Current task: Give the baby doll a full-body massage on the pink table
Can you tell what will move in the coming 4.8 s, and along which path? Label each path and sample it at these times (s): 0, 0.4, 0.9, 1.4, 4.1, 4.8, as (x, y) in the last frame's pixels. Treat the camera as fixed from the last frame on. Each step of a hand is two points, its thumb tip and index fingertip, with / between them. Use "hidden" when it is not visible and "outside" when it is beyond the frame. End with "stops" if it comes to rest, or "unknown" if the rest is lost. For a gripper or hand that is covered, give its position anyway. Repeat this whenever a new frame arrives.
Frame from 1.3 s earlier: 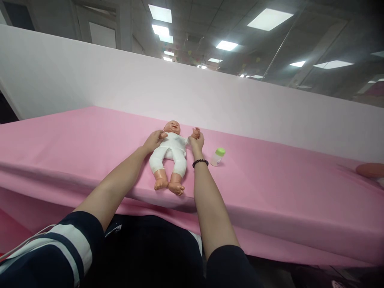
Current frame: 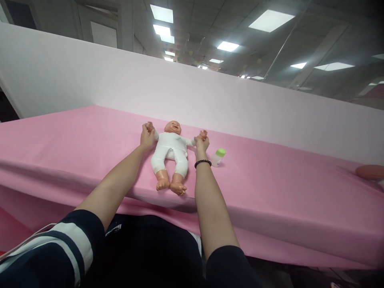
left hand: (153, 130)/(150, 125) (161, 142)/(165, 138) (147, 129)/(142, 127) (146, 129)/(141, 127) (158, 130)/(157, 127) (166, 140)/(169, 136)
right hand: (193, 134)/(195, 130) (180, 143)/(177, 140) (200, 137)/(203, 134) unknown

